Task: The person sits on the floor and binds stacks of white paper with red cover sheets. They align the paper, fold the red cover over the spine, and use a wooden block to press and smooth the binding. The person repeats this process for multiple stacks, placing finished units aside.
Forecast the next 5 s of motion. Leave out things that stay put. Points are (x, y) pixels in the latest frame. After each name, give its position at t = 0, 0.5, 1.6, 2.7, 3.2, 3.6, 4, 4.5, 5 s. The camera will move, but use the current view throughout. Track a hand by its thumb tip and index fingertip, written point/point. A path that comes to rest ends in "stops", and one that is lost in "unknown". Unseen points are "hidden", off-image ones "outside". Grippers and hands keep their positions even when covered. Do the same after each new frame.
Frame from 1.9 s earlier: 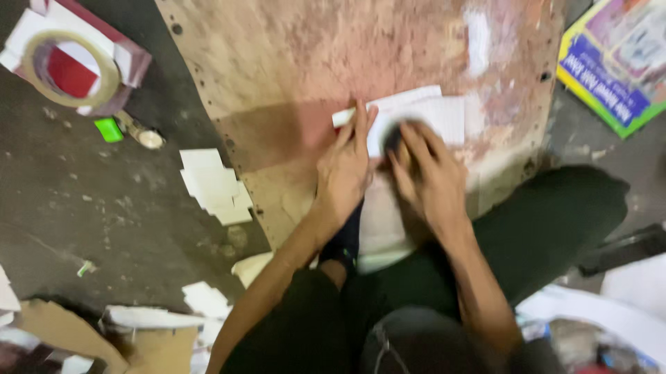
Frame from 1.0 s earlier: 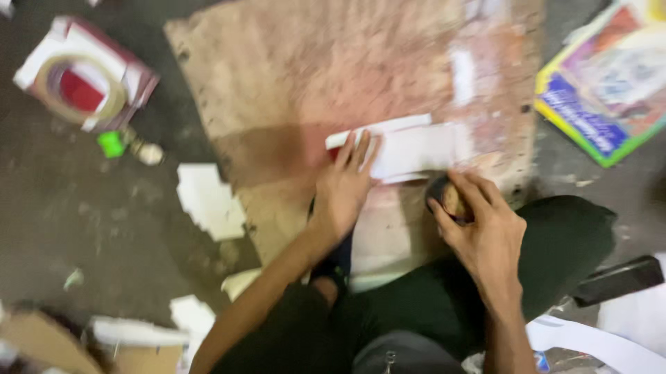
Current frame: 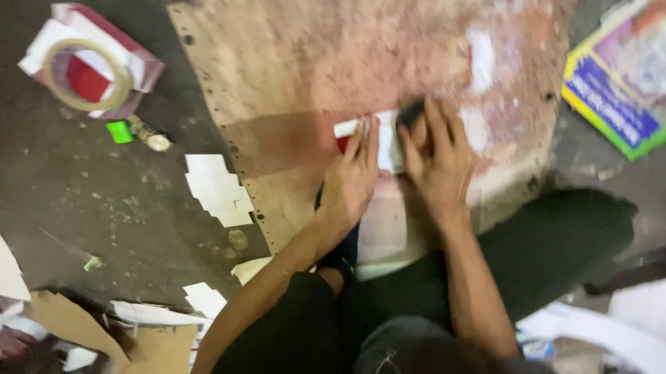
round wooden block with dark base: (418, 123) (454, 130) (440, 139) (510, 66) stops
stack of white and red paper sheets: (389, 140) (389, 145) (392, 148) (403, 143) (400, 143) (410, 129) (408, 131) (360, 167) (362, 197)
left hand: (375, 171)/(365, 126) (364, 171)/(396, 144) (379, 167)/(380, 113) (368, 151)/(379, 124) (350, 134)/(340, 95) (388, 138)/(408, 69) (391, 140)/(406, 71) (364, 186)/(362, 168) (336, 225)/(343, 193)
right hand: (405, 151)/(425, 123) (440, 132)/(461, 108) (414, 125)/(448, 95) (390, 166)/(446, 109) (394, 177)/(418, 130) (398, 171)/(441, 156) (406, 158)/(422, 152) (396, 196)/(411, 180) (364, 199)/(378, 177)

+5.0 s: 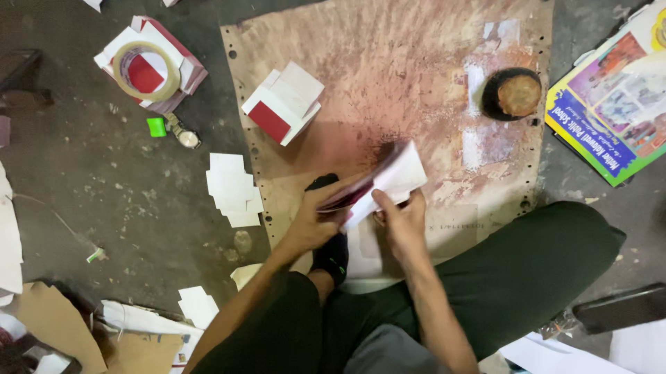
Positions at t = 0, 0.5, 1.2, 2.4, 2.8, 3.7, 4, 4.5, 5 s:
stack of white and red paper sheets: (377, 187) (325, 157) (360, 185) (344, 164) (348, 172) (352, 177) (342, 158) (339, 147) (328, 135)
left hand: (351, 206)/(361, 179) (304, 183)/(308, 152) (344, 180)/(343, 163) (331, 179)/(332, 156) (338, 174)/(332, 153) (336, 174)/(330, 155) (326, 168)/(323, 154) (332, 169)/(331, 158) (323, 161)/(324, 154)
right hand: (378, 191)/(392, 175) (402, 225)/(392, 222) (373, 182)/(376, 171) (378, 190)/(378, 184) (374, 182)/(375, 173) (371, 177)/(369, 169) (375, 176)/(374, 165) stops

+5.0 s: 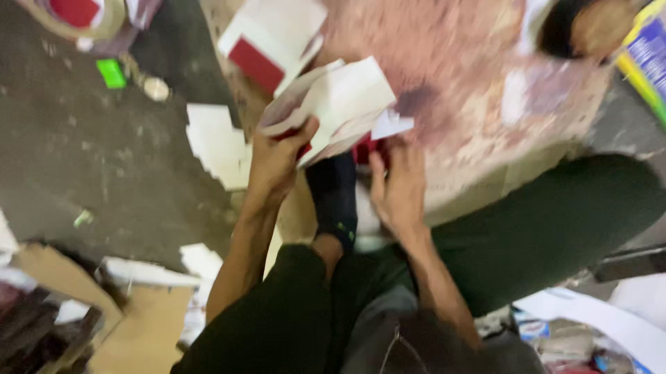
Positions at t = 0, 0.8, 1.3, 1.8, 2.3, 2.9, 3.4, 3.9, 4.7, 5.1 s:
stack of white and red paper sheets: (333, 107) (343, 135) (340, 137) (339, 137) (341, 136) (339, 139) (337, 136) (337, 130) (375, 162) (364, 175)
single red and white paper sheet: hidden (344, 180) (336, 185) (327, 207) (328, 200) (324, 206) (317, 219) (441, 149) hidden hidden
left hand: (328, 140)/(328, 129) (322, 159)/(314, 125) (312, 158)/(312, 124) (311, 152)/(308, 121) (313, 150)/(309, 118) (315, 148)/(306, 118) (309, 149)/(307, 116) (311, 148)/(303, 118) (345, 172)/(345, 144) (346, 163)/(343, 136)
right hand: (388, 166)/(392, 153) (372, 213)/(349, 181) (348, 220)/(321, 197) (323, 240)/(318, 190) (337, 210)/(344, 169) (340, 213)/(338, 174) (344, 223)/(319, 194) (413, 177)/(443, 154) (393, 185)/(396, 172) (397, 175)/(396, 160)

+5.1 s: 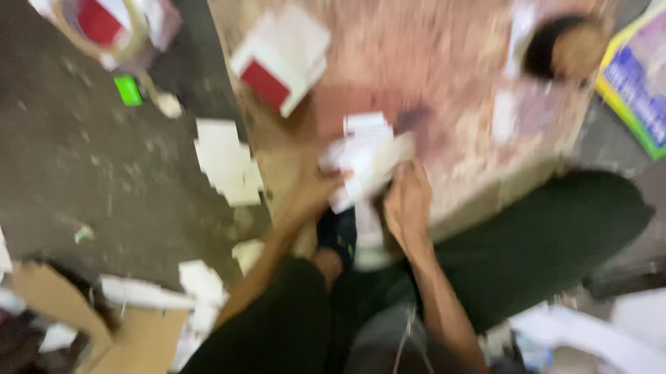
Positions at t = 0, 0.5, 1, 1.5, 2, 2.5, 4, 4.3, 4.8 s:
stack of white and red paper sheets: (364, 169) (354, 135) (347, 142) (351, 131) (363, 142) (354, 164) (353, 170) (342, 144) (343, 141)
left hand: (346, 157)/(343, 130) (322, 162)/(319, 132) (326, 155)/(320, 134) (330, 168)/(326, 160) (335, 161)/(326, 138) (338, 160)/(331, 138) (337, 159)/(329, 136) stops
right hand: (397, 169)/(396, 155) (405, 238)/(413, 211) (381, 178)/(386, 166) (389, 172)/(384, 160) (390, 172)/(386, 157) (387, 171)/(384, 159) (382, 174)/(380, 158) (378, 185)/(380, 170) (376, 187)/(379, 171)

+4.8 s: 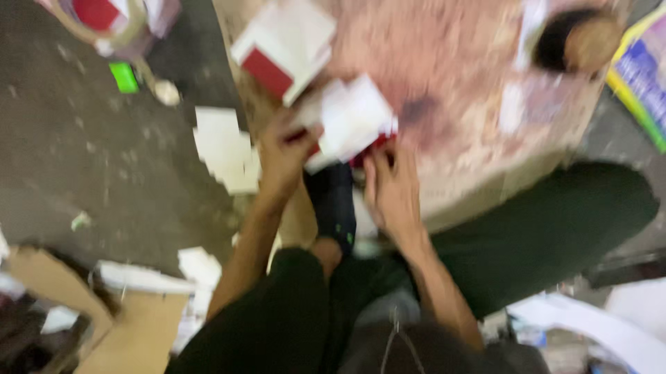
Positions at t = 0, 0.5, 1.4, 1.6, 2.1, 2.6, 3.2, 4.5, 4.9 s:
stack of white and red paper sheets: (343, 123) (336, 130) (350, 123) (335, 115) (342, 129) (335, 127) (339, 133) (358, 132) (342, 118)
left hand: (333, 143)/(328, 122) (326, 140)/(318, 123) (344, 163)/(333, 154) (327, 133)/(323, 116) (321, 141)/(308, 127) (314, 131)/(305, 115) (309, 134)/(300, 125) (328, 127)/(312, 104) (316, 129)/(309, 122)
right hand: (378, 170)/(381, 154) (386, 186)/(389, 163) (384, 167)/(384, 150) (378, 163)/(382, 145) (360, 182)/(385, 146) (335, 214)/(348, 187) (370, 156)/(384, 133) (363, 151)/(373, 128) (409, 253)/(412, 219)

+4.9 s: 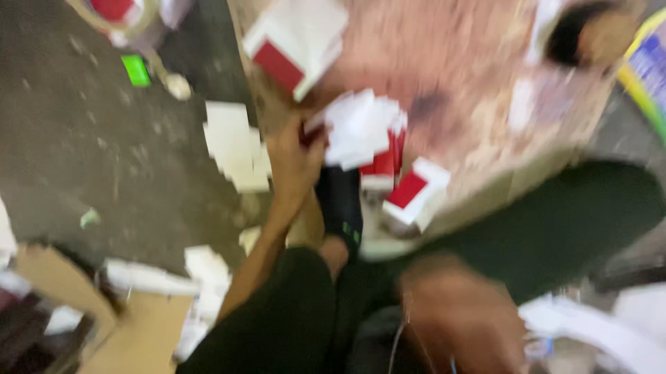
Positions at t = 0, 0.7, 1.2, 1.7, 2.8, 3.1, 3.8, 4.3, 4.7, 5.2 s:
stack of white and red paper sheets: (351, 130) (343, 137) (344, 150) (340, 141) (361, 160) (362, 165) (340, 128) (353, 139) (333, 129) (316, 129)
single red and white paper sheet: (416, 193) (377, 180) hidden hidden hidden hidden hidden hidden hidden hidden
single red and white paper sheet: hidden hidden (358, 257) (366, 232) hidden hidden hidden hidden hidden hidden
left hand: (326, 140)/(320, 133) (315, 135)/(306, 123) (322, 139)/(313, 131) (318, 138)/(311, 133) (347, 150)/(335, 136) (345, 149)/(334, 132) (341, 144)/(335, 128) (338, 145)/(328, 130) (331, 142)/(328, 133) (333, 144)/(329, 138)
right hand: (416, 260)/(418, 226) (399, 170)/(424, 133) (351, 221)/(361, 185) (381, 211)/(409, 176) (381, 172)/(383, 154) (381, 170)/(387, 149) (378, 179)/(382, 158) (376, 177)/(382, 159) (371, 181)/(379, 162) (370, 177)/(378, 161)

